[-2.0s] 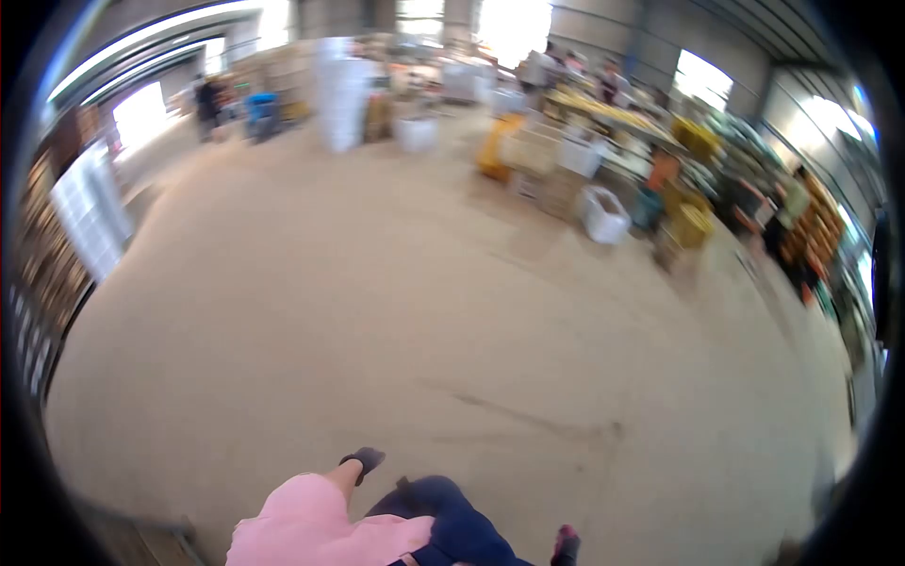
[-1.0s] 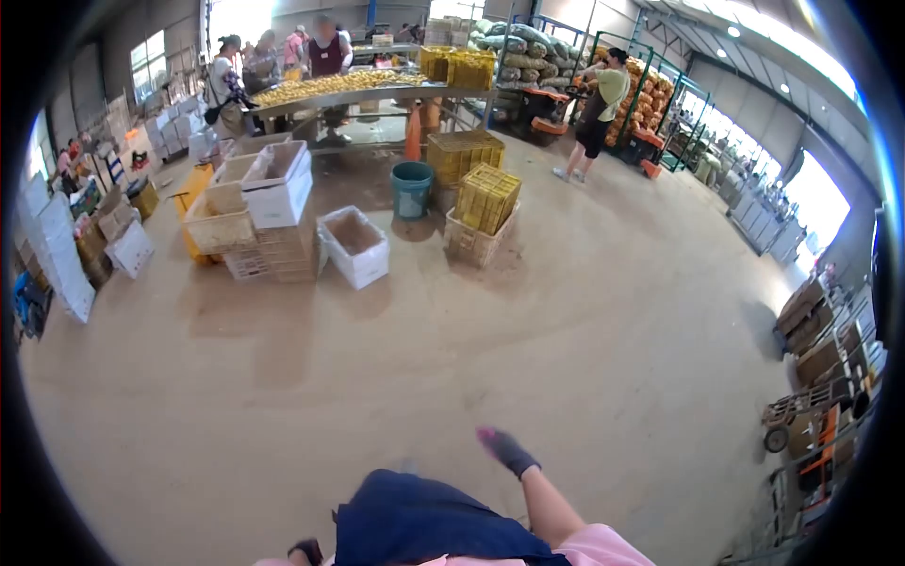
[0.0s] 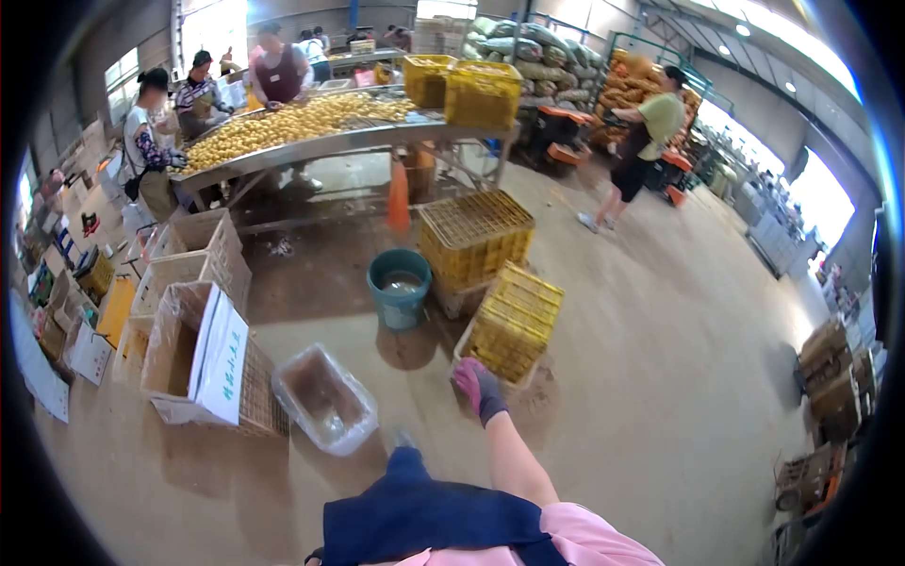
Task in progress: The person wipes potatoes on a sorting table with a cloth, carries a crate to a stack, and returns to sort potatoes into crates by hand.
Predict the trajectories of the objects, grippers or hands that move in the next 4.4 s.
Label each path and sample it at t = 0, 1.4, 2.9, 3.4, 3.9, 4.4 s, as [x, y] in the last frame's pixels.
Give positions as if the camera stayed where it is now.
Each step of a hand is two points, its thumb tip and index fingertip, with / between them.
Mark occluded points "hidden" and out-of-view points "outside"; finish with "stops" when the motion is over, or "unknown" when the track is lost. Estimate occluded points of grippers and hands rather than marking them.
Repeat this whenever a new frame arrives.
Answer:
left hand: [333, 553]/[332, 558] [252, 227]/[249, 233] [230, 135]/[227, 136] [254, 150]/[254, 149] stops
right hand: [465, 364]/[462, 364] [325, 167]/[330, 160] [301, 137]/[305, 129] [265, 143]/[263, 143] [269, 139]/[269, 138] [268, 136]/[264, 134]

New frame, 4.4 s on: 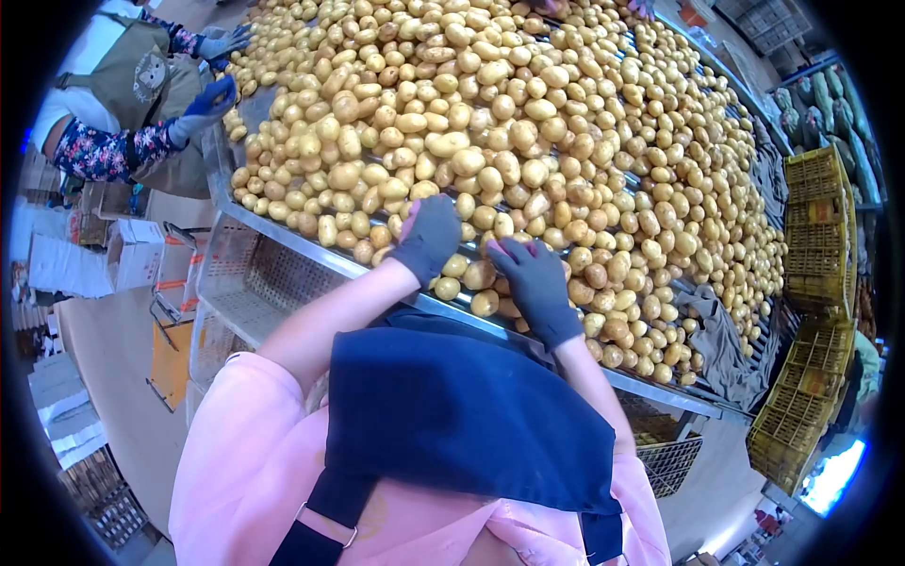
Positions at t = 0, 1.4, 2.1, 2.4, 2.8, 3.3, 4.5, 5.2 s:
gray-brown wiping cloth: [723, 347] [723, 347] [723, 347] [723, 347] [723, 347] [737, 360] [629, 282] [558, 269]
left hand: [450, 218]/[448, 215] [213, 323]/[222, 306] [352, 144]/[356, 126] [375, 140]/[375, 126] [190, 317]/[175, 319] [532, 256]/[541, 232] [457, 181]/[482, 170] [449, 257]/[449, 234]
right hand: [507, 267]/[495, 248] [482, 268]/[480, 238] [506, 264]/[503, 233] [545, 282]/[544, 253] [688, 294]/[701, 279] [720, 307]/[742, 294] [572, 332]/[590, 302] [709, 299]/[708, 290]

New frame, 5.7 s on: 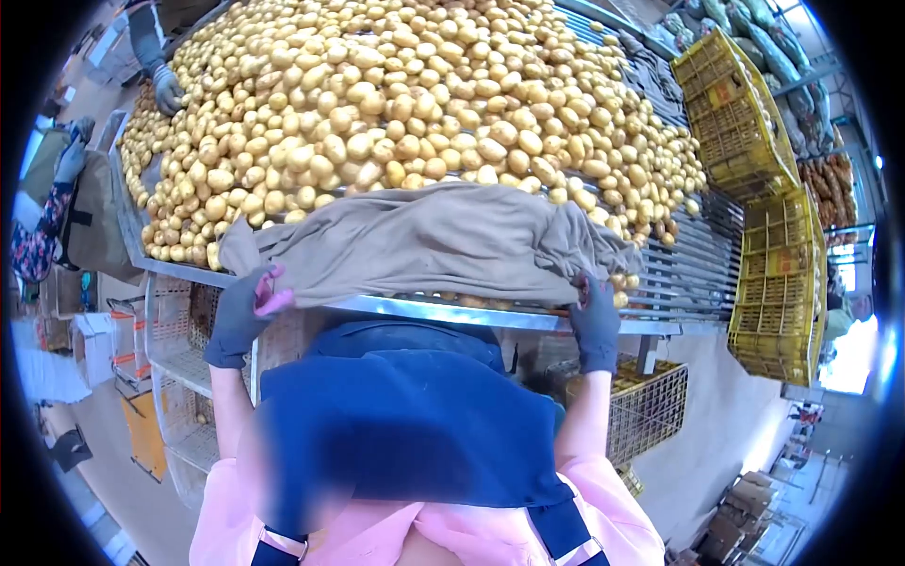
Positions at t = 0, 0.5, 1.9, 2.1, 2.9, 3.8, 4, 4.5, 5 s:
gray-brown wiping cloth: [431, 246] [397, 213] [387, 41] [456, 63] [278, 124] [656, 268] [598, 275] [467, 193] [345, 62]
left hand: [285, 295]/[271, 274] [234, 288]/[234, 248] [210, 162]/[222, 153] [279, 149]/[301, 145] [125, 205]/[120, 197] [622, 309]/[649, 278] [519, 310]/[536, 283] [369, 249]/[359, 218] [237, 133]/[245, 117]
right hand: [580, 297]/[585, 279] [676, 187]/[685, 163] outside outside [240, 61]/[244, 44] [750, 241]/[758, 228] [653, 257]/[661, 242] [407, 188]/[408, 161] [400, 15]/outside

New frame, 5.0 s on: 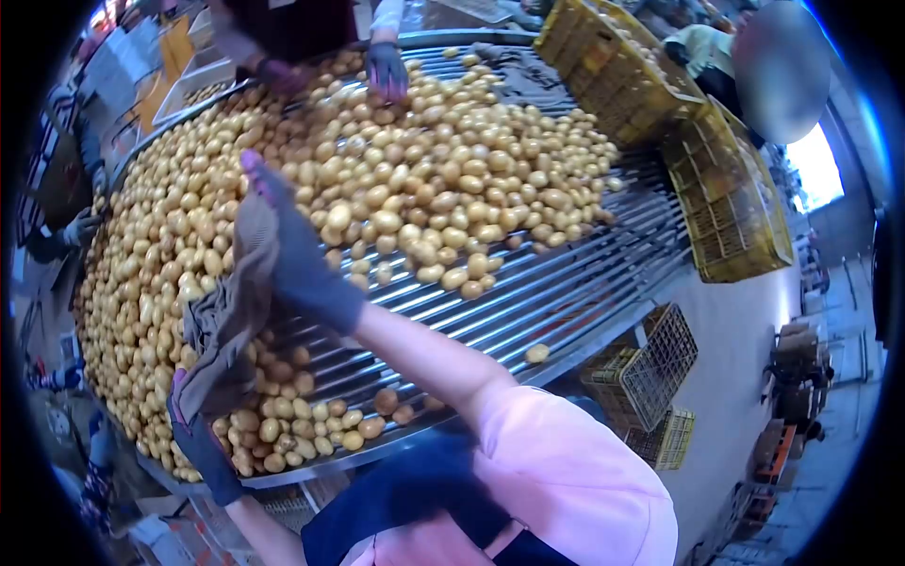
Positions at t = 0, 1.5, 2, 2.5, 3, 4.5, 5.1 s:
gray-brown wiping cloth: [233, 304] [427, 224] [245, 339] [611, 279] [429, 364] [605, 229] [492, 214]
left hand: [192, 400]/[184, 373] [359, 357]/[350, 347] [182, 426]/[157, 422] [564, 423]/[549, 375] [337, 448]/[305, 437] [619, 255]/[609, 258] [427, 300]/[413, 299]
right hand: [249, 226]/[256, 169] [396, 191]/[397, 180] [235, 131]/[231, 145] [655, 170]/[636, 169] [425, 379]/[409, 345] [655, 155]/[657, 148] [433, 129]/[420, 128]

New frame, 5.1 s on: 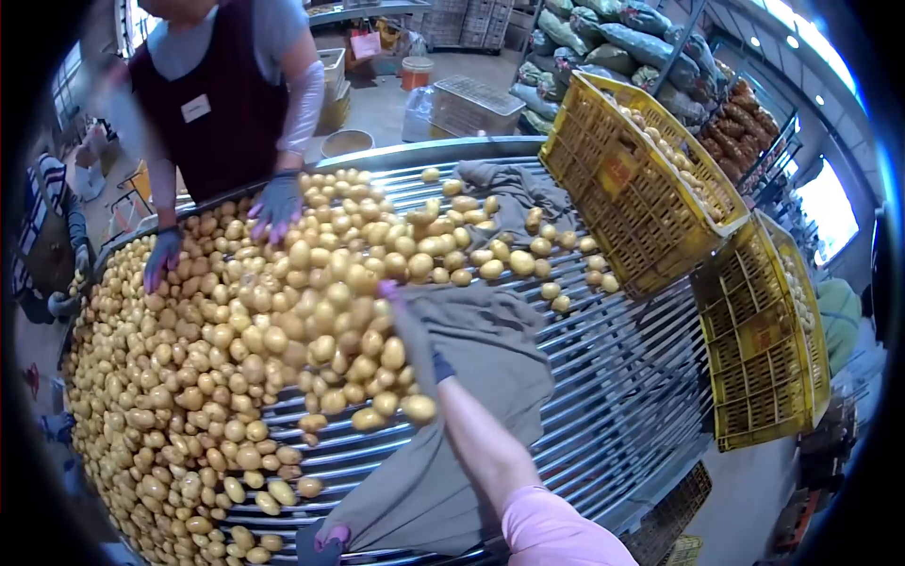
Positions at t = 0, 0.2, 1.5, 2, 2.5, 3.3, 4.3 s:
gray-brown wiping cloth: [445, 432] [350, 438] [352, 562] [243, 520] [132, 488] [202, 471] [513, 476]
left hand: [342, 533]/[335, 519] [229, 537]/[224, 528] outside [194, 536]/[171, 520] [112, 482]/[111, 464] [200, 561]/[216, 555] outside
right hand: [391, 298]/[380, 290] [278, 349]/[276, 335] [421, 500]/[420, 474] [207, 525]/[203, 488] [114, 397]/[110, 352] [171, 398]/[166, 378] [649, 425]/[656, 399]

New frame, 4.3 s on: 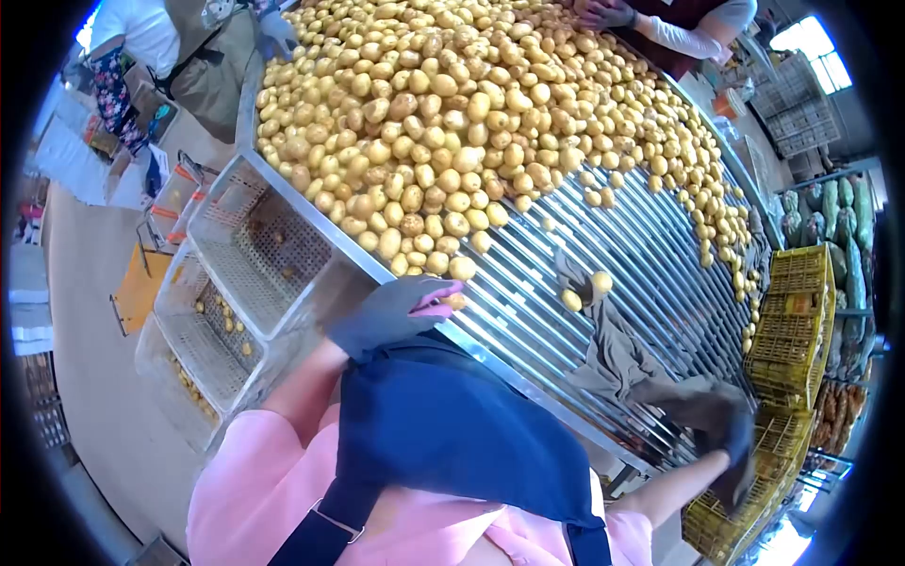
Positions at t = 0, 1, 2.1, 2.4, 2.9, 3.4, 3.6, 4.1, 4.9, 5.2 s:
gray-brown wiping cloth: [643, 375] [639, 356] stops
handful of small yellow potatoes: hidden hidden hidden hidden [336, 181] [339, 188] [272, 188] hidden hidden hidden
left hand: [453, 317]/[460, 291] [336, 291]/[351, 267] [328, 192]/[333, 174] [355, 190]/[360, 179] [348, 164]/[361, 167] [357, 161]/[377, 167] [270, 174]/[287, 174] [264, 164]/[265, 158] [423, 177]/[432, 179] [456, 183]/[466, 185]
right hand: [747, 403]/[757, 394] [426, 186]/[440, 167] [366, 247]/[364, 237] [468, 215]/[470, 200] [510, 220]/[514, 211] [420, 177]/[433, 157] [409, 175]/[416, 162] [498, 155]/[515, 133] [558, 171]/[569, 164] [556, 170]/[567, 165]

